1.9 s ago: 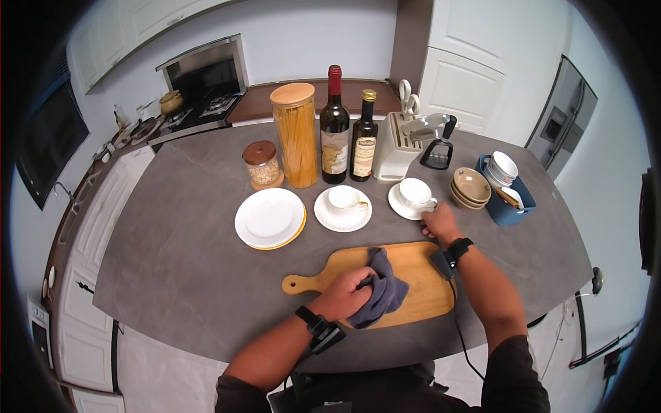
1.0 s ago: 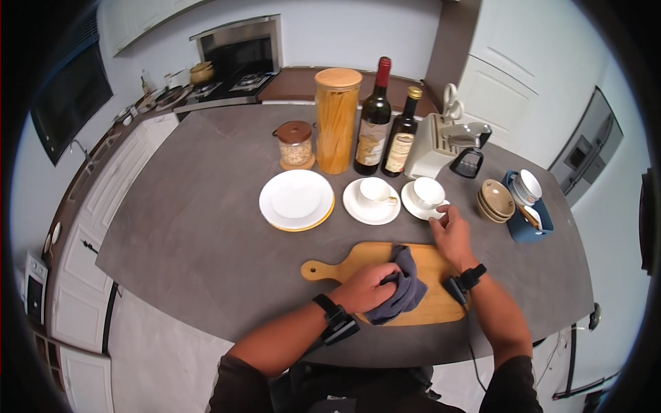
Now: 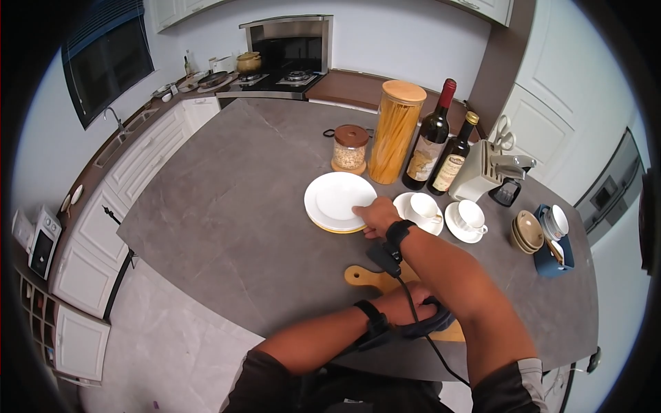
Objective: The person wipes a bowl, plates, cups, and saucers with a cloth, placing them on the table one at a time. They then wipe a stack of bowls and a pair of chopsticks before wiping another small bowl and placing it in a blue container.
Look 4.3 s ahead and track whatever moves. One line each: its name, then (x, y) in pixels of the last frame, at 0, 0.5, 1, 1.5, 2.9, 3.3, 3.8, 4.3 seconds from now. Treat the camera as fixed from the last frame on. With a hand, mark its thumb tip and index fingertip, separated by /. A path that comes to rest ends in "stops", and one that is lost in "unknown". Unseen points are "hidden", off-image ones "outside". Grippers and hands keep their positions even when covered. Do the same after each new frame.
stack of white and yellow plates: (340, 202) (340, 199) (421, 209) (532, 281) (527, 284) stops
dark grey-purple cloth: (432, 322) (425, 326) (436, 317) (447, 309) stops
left hand: (433, 308)/(448, 295) (439, 310)/(449, 300) (434, 306)/(442, 304) stops
right hand: (353, 209)/(363, 215) (352, 200)/(353, 199) (446, 214)/(437, 210) (542, 291)/(539, 290) (531, 295)/(532, 303) (531, 297)/(533, 305) (540, 257)/(547, 262) (521, 252)/(537, 253)

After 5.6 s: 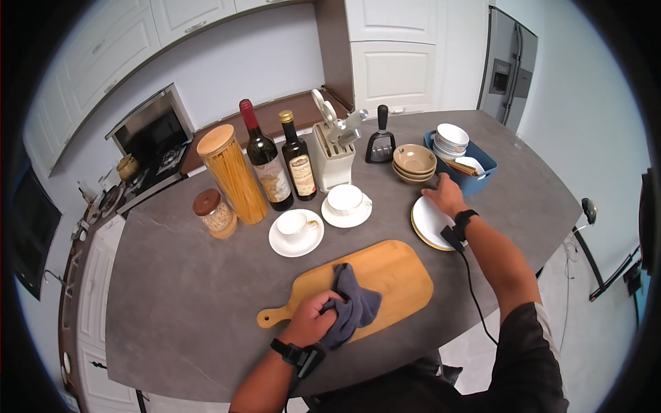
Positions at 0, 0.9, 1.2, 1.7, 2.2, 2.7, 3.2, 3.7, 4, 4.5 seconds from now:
stack of white and yellow plates: (432, 222) (440, 212) stops
dark grey-purple cloth: (351, 305) (353, 306) (353, 306) (354, 306) (354, 304) (352, 302) (354, 298) (351, 298) (346, 296) (332, 281)
left hand: (340, 308)/(344, 306) (341, 307)/(345, 306) (341, 308)/(345, 307) (340, 308)/(344, 307) (338, 306)/(344, 304) (337, 304)/(342, 302) (333, 304)/(341, 299) (329, 303)/(337, 298) (325, 301)/(332, 296) (306, 292)/(314, 284)
right hand: (426, 191)/(441, 179) (455, 241)/(450, 234) (456, 234)/(451, 228) (458, 233)/(453, 226) (402, 254)/(399, 242) (361, 266)/(360, 263) (363, 259)/(362, 260) (361, 262)/(361, 261) (359, 260)/(359, 260) (360, 255)/(361, 254)

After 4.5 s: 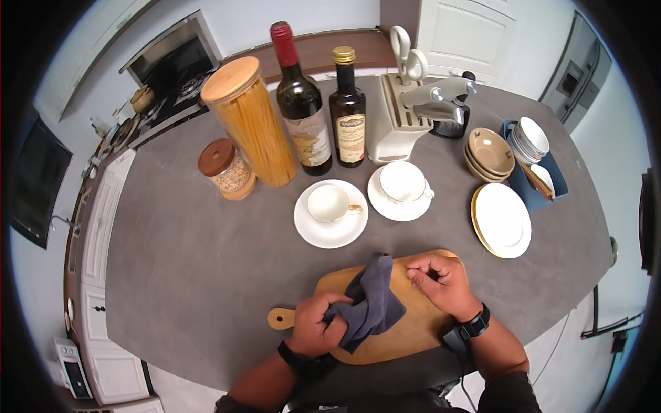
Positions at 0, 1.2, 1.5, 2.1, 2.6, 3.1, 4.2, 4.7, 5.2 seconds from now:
dark grey-purple cloth: (371, 305) (375, 307) (372, 302) (369, 290) (372, 301) (375, 310) (376, 308) (374, 309) (370, 312)
left hand: (336, 313)/(347, 302) (343, 313)/(349, 305) (347, 314)/(349, 304) (348, 315)/(348, 302) (347, 314)/(351, 303) (349, 315)/(352, 306) (339, 309)/(351, 301) stops

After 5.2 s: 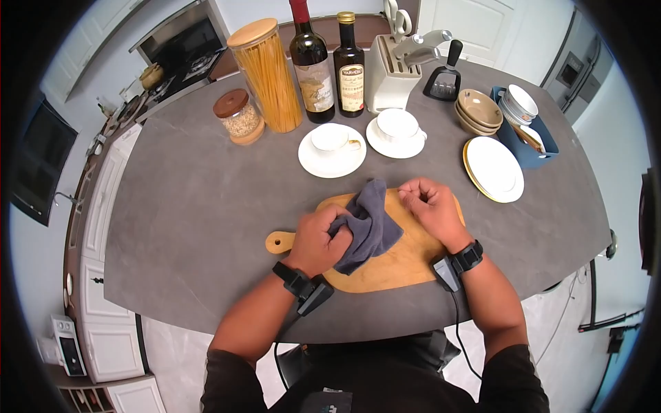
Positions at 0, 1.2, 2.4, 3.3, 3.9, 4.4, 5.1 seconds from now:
right hand: (403, 194)/(403, 196) (409, 196)/(406, 197) (474, 279)/(475, 276) (431, 383)/(439, 380) (435, 364)/(443, 362) (425, 375)/(434, 364) (428, 377)/(445, 367)

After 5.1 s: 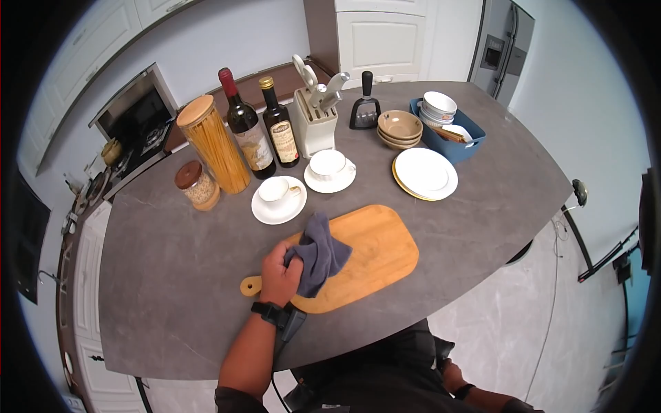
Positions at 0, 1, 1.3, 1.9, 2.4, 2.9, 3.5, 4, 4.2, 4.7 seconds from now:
stack of white and yellow plates: (424, 173) (424, 173) (424, 173) (424, 173) (424, 173) (424, 173) (424, 173) (424, 173) (413, 181) (410, 179)
blue container with white bowls and chopsticks: (449, 129) (449, 129) (449, 129) (448, 130) (461, 145) (469, 158) (470, 166) stops
left hand: (297, 255)/(297, 253) (296, 256)/(298, 253) (296, 255)/(297, 254) (295, 257)/(298, 253) (296, 256)/(297, 253) (294, 257)/(298, 255) (299, 258)/(298, 254) (314, 265)/(309, 255) stops
right hand: (432, 377)/(446, 363) (471, 203)/(469, 210) (477, 140)/(476, 152) (473, 137)/(469, 143) (488, 156)/(483, 164) (496, 172)/(492, 179) (509, 185)/(506, 193) (437, 193)/(443, 202) (426, 190)/(435, 197) (422, 186)/(428, 188)

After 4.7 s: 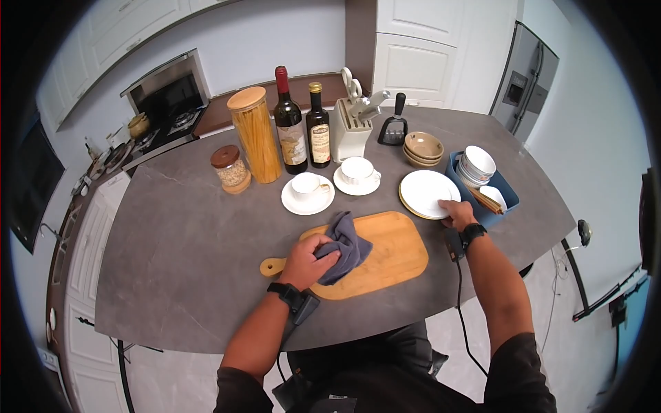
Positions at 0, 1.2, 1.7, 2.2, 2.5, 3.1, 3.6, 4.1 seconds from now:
stack of white and yellow plates: (429, 194) (340, 209) (276, 226) (237, 222) (242, 218) (246, 213) (251, 213) (253, 214)
dark grey-purple cloth: (344, 248) (334, 268) (334, 268) (339, 258) stops
left hand: (337, 254)/(332, 247) (275, 209)/(303, 213) (253, 233)/(255, 227) (223, 230)/(224, 228) (230, 228)/(230, 226) (231, 220)/(226, 225) (235, 219)/(227, 225) (236, 227)/(228, 231)
right hand: (439, 202)/(443, 206) (370, 211)/(367, 205) (327, 227)/(331, 217) (349, 260)/(349, 249) (349, 260)/(348, 250) (351, 259)/(350, 249) (353, 258)/(352, 249) (360, 252)/(362, 244)

